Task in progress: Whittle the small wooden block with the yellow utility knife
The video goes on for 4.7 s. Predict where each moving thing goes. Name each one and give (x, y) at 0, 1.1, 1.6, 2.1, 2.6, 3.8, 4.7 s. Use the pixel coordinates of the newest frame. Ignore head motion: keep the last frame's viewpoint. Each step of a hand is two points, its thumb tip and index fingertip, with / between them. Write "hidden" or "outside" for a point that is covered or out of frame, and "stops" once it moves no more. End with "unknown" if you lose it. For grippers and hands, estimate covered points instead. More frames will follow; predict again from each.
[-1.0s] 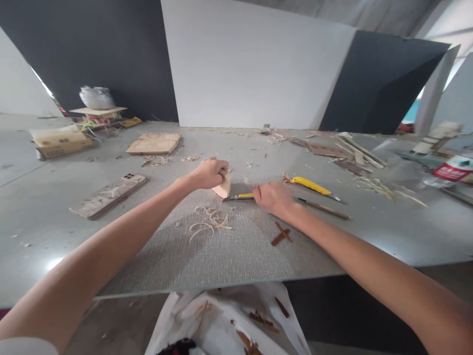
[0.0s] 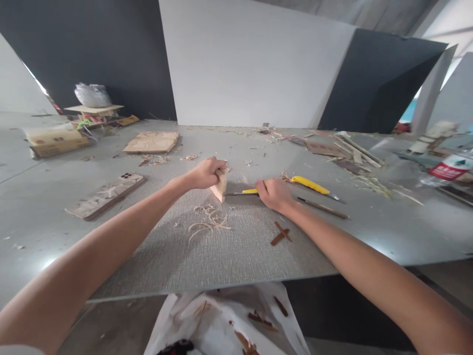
left hand: (211, 178)/(217, 176) (217, 181)/(229, 183) (214, 181)/(226, 183) (215, 182)/(223, 188) (218, 181)/(223, 187) stops

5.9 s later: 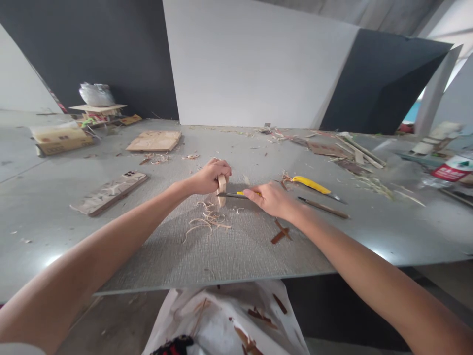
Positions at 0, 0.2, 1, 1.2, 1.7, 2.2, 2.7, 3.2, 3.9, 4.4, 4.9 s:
right hand: (245, 193)/(253, 203) (241, 198)/(253, 206) (252, 185)/(258, 200) (253, 187)/(258, 200) (249, 187)/(259, 203) (246, 197)/(259, 205) (242, 197)/(256, 205) (248, 196)/(261, 204) (243, 194)/(249, 203) (248, 200)/(255, 206) (247, 195)/(254, 205)

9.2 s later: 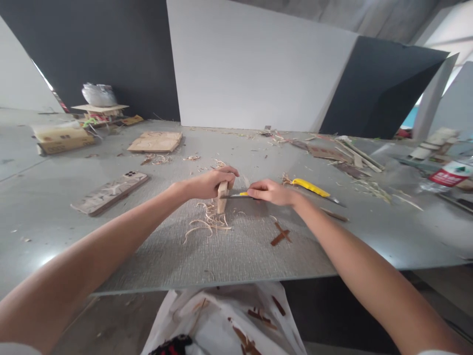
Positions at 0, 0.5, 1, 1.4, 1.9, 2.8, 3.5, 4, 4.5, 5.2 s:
small wooden block: (222, 196) (222, 195) (221, 193) (226, 191) (235, 179) (237, 187) (230, 186) stops
yellow utility knife with dark blade: (244, 194) (241, 201) (242, 202) (262, 175) (259, 171) (261, 176) (266, 183) (256, 187) (258, 183) (252, 194)
left hand: (225, 190)/(229, 193) (224, 189)/(229, 191) (222, 188)/(228, 190) (216, 184)/(228, 181) (224, 178)/(237, 171) (231, 190)/(239, 172) (229, 186)/(231, 178) (220, 188)/(230, 176) stops
right hand: (247, 195)/(255, 203) (243, 199)/(249, 205) (245, 200)/(254, 206) (258, 183)/(260, 188) (249, 185)/(255, 181) (251, 185)/(257, 183) (268, 171)/(267, 190) (265, 179)/(268, 191) (265, 176)/(267, 189) (262, 181)/(265, 190)

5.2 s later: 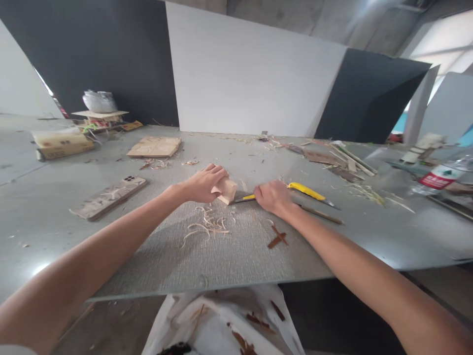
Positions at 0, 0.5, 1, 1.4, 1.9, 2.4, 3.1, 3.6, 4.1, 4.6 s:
yellow utility knife with dark blade: (249, 198) (252, 188) (250, 196) (250, 190) (247, 198) (251, 187) (251, 188) (245, 198) (247, 193) (249, 193)
left hand: (219, 194)/(226, 181) (222, 194)/(227, 181) (222, 194)/(229, 178) (223, 194)/(229, 178) (222, 194)/(228, 177) (223, 195)/(227, 180) (221, 194)/(227, 180) (219, 194)/(225, 183) (220, 196)/(223, 188) (219, 192)/(230, 195)
right hand: (258, 185)/(261, 194) (261, 180)/(262, 192) (259, 187)/(263, 195) (261, 182)/(262, 193) (255, 187)/(260, 196) (262, 180)/(262, 193) (260, 181)/(261, 194) (254, 188)/(258, 195) (255, 180)/(257, 194) (252, 181)/(251, 194)

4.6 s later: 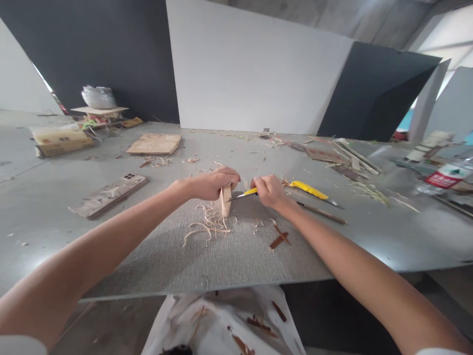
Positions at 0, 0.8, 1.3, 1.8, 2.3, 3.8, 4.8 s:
yellow utility knife with dark blade: (251, 192) (239, 205) (245, 194) (236, 194) (239, 205) (245, 197) (245, 206)
right hand: (254, 180)/(253, 194) (245, 189)/(250, 198) (251, 181)/(249, 193) (243, 185)/(246, 197) (246, 191)/(252, 200) (245, 196)/(259, 207) (242, 205)/(258, 216)

